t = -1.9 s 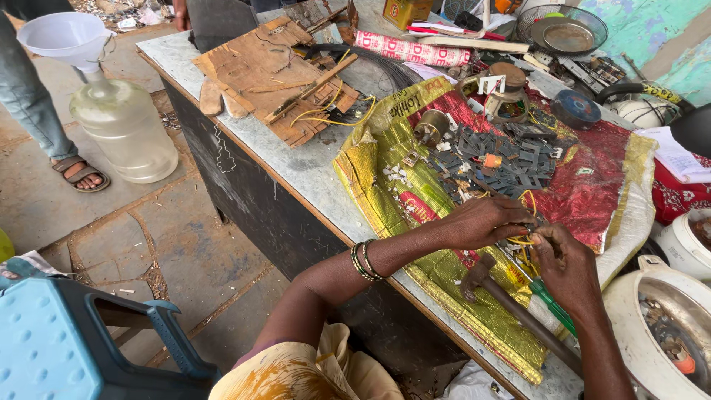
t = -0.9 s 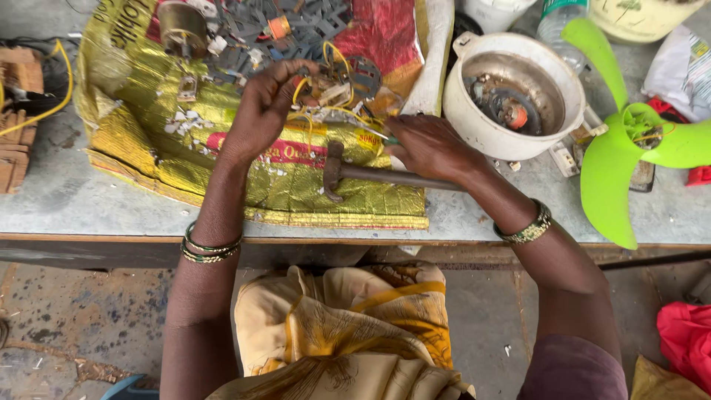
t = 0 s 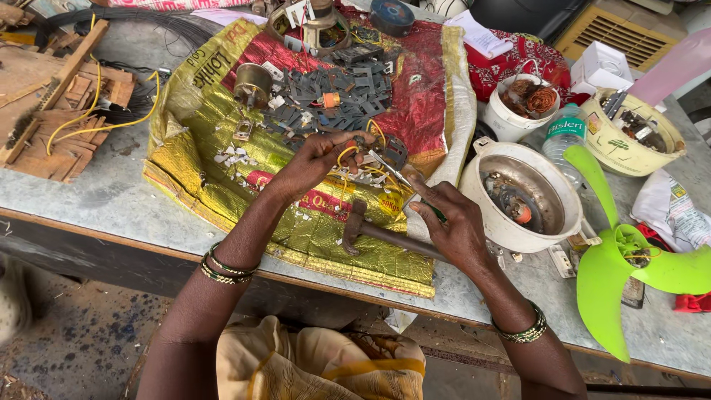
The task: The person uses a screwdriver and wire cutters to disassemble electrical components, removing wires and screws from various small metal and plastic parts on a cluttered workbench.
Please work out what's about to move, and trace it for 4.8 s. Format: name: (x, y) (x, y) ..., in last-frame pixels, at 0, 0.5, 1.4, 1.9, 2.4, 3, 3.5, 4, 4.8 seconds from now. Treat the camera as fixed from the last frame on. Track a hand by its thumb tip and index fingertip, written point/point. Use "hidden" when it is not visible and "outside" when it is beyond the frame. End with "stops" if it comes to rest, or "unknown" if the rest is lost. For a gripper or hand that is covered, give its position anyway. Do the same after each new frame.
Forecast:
green-handled screwdriver: (416, 191) (412, 191) (406, 197) (406, 203) (406, 203) (407, 204) (409, 204) (413, 206) (418, 195)
small dark electrical switch part: (360, 142) (360, 144) (358, 153) (357, 150) (357, 150) (357, 155) (361, 153) (364, 163) (359, 166)
short yellow wire: (343, 159) (348, 166) (350, 175) (347, 176) (347, 176) (347, 182) hidden hidden hidden
left hand: (352, 146)/(371, 141) (357, 150)/(372, 139) (356, 148)/(372, 145) (355, 146)/(370, 139) (352, 144)/(368, 136) (357, 150)/(369, 139) (360, 152)/(369, 135) (361, 157)/(368, 144) (360, 159)/(367, 153)
right hand: (413, 210)/(413, 177) (409, 213)/(409, 180) (411, 218)/(404, 181) (405, 222)/(400, 196) (410, 217)/(402, 196) (409, 219)/(401, 198) (416, 211)/(401, 201) (412, 213)/(399, 201) (416, 221)/(409, 193)

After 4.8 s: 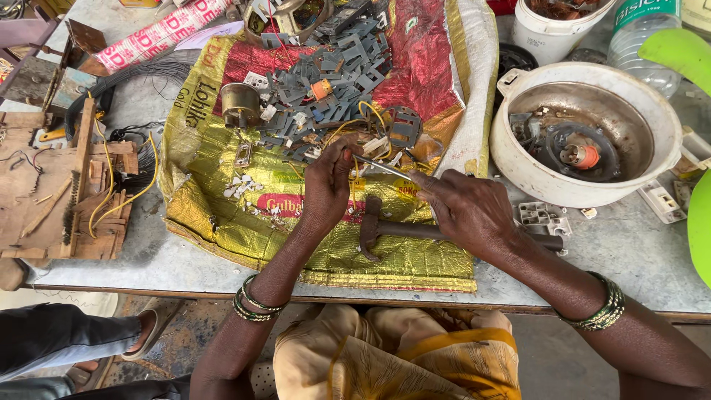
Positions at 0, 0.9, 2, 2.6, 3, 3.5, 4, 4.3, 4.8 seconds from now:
green-handled screwdriver: (411, 179) (442, 161) (419, 184) (423, 168) (414, 161) (407, 163) (408, 160) (413, 161) (405, 170)
small dark electrical switch part: (351, 156) (376, 170) (392, 180) (383, 174) (398, 180) stops
short yellow wire: hidden (386, 177) hidden (362, 214) (361, 221) (394, 213) (391, 200) hidden hidden
left hand: (348, 149)/(357, 138) (369, 171)/(377, 149) (384, 175)/(400, 182) (382, 173)/(393, 171) (392, 186)/(398, 170) (391, 183)/(395, 171) (392, 186)/(400, 179) (393, 188)/(395, 172) (392, 194)/(399, 173)
right hand: (429, 199)/(411, 171) (414, 183)/(419, 164) (399, 192)/(405, 189) (439, 181)/(429, 161) (404, 196)/(409, 183) (404, 197)/(404, 200) (398, 200)/(398, 185) (412, 187)/(418, 181) (414, 189)/(412, 181)

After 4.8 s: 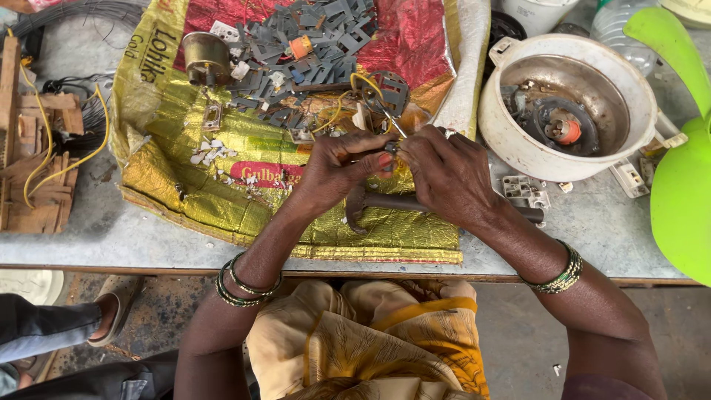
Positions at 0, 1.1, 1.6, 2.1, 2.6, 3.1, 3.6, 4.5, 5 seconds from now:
green-handled screwdriver: (402, 133) (427, 112) (442, 158) (448, 159) (448, 158) (445, 162) (450, 165) (452, 158) (454, 151)
small dark electrical switch part: (391, 148) (346, 105) (341, 100) (340, 99) (343, 98) (346, 106) (349, 112) (344, 121) (350, 117)
short yellow wire: hidden (342, 176) (340, 178) (342, 179) (345, 176) (347, 185) (351, 189) (346, 183) (343, 171)
left hand: (385, 160)/(393, 137) (344, 116)/(344, 101) (336, 115)/(337, 99) (336, 114)/(336, 97) (342, 114)/(340, 98) (342, 122)/(336, 100) (347, 131)/(341, 103) (351, 132)/(295, 61) (301, 112)/(348, 100)
right hand: (410, 155)/(409, 146) (427, 127)/(423, 101) (432, 178)/(413, 144) (448, 166)/(421, 149) (448, 163)/(421, 149) (443, 164)/(419, 151) (442, 170)/(419, 151) (453, 165)/(428, 143) (459, 161)/(432, 140)

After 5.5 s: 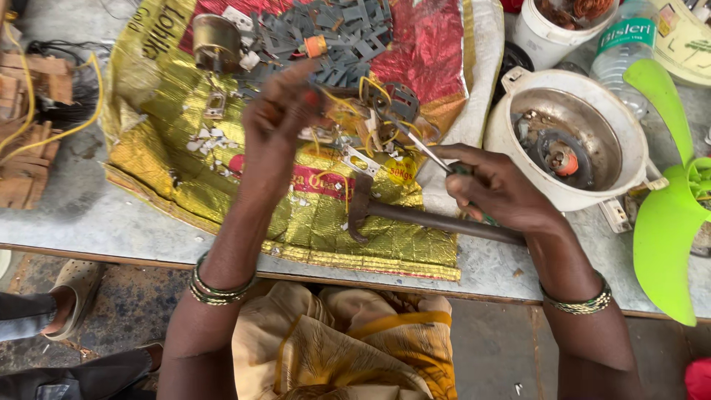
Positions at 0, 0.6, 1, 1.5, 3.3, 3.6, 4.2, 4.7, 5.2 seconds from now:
green-handled screwdriver: (448, 169) (416, 228) (463, 184) (436, 193) (424, 183) stops
metal claw hammer: (422, 219) (395, 212) (438, 160) (424, 196) (470, 195) stops
small dark electrical switch part: (311, 98) hidden hidden hidden (270, 84) (269, 77) (273, 82) (267, 65) (261, 50)
left hand: (309, 95)/(312, 76) (225, 65)/(224, 88) (239, 78)/(228, 100) (248, 79)/(247, 111) (282, 80)/(288, 64) (278, 75)/(287, 54) (290, 74)/(289, 63) (267, 66)/(271, 70) (274, 50)/(276, 46)
right hand: (440, 188)/(425, 164) (414, 239)/(404, 202) (453, 185)/(457, 165) (431, 221)/(440, 189) unknown

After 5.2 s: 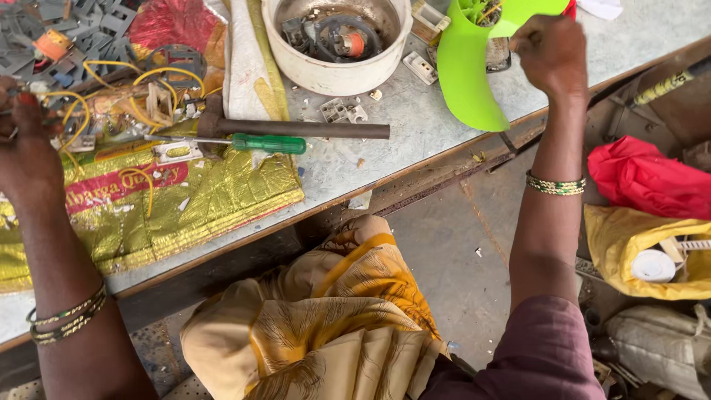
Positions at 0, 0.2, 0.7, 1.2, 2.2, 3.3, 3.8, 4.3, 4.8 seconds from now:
green-handled screwdriver: (233, 141) (233, 141) (233, 141) (233, 141) (233, 141) (205, 113) (163, 79) (161, 128) (181, 118)
small dark electrical switch part: (11, 111) (10, 114) (27, 113) (16, 111) (14, 120) hidden hidden (86, 124) (81, 139)
left hand: (23, 104)/(28, 99) (19, 100)/(10, 90) (34, 97)/(29, 90) (25, 89)/(15, 80) (22, 101)/(17, 96) (88, 69)/(87, 60) (116, 75)/(127, 69) (94, 116)/(111, 114) (46, 120)/(93, 119)
right hand: (520, 38)/(514, 39) (489, 49)/(491, 38) (503, 7)/outside outside outside (218, 128)/(224, 122) (176, 106)/(148, 80) (162, 133)/(154, 121) (177, 124)/(181, 123)

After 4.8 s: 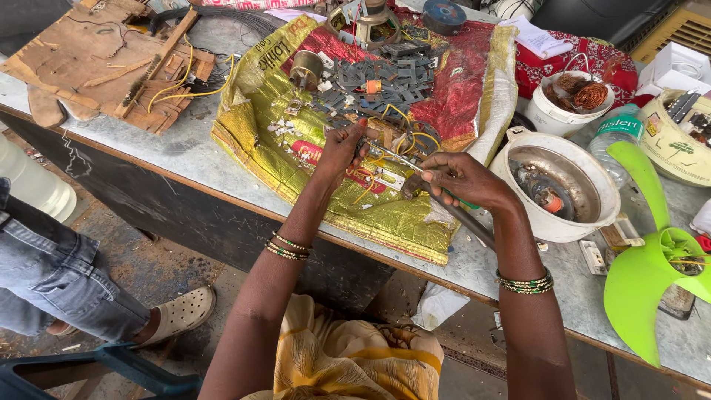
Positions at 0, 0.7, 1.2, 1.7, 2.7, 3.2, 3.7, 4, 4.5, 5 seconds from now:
green-handled screwdriver: (425, 173) (426, 163) (429, 170) (422, 178) (427, 185) (414, 183) (407, 179) (413, 180) (414, 190) (425, 183)
small dark electrical switch part: (361, 141) (365, 131) (373, 137) (368, 141) (374, 145) (369, 148) (366, 150) (365, 150) (375, 157) (367, 146)
left hand: (362, 123)/(375, 138) (367, 117)/(375, 137) (374, 118)/(384, 144) (373, 120)/(384, 143) (377, 124)/(384, 150) (373, 125)/(377, 151) (371, 127)/(371, 154) (372, 128)/(365, 159) (384, 136)/(380, 159) (365, 122)/(381, 151)
right hand: (424, 175)/(420, 175) (419, 170)/(419, 161) (421, 178)/(413, 156) (415, 183)/(404, 161) (415, 185)/(404, 164) (406, 188)/(397, 163) (418, 195)/(396, 164) (421, 194)/(401, 164) (412, 195)/(412, 174) (421, 192)/(414, 161)

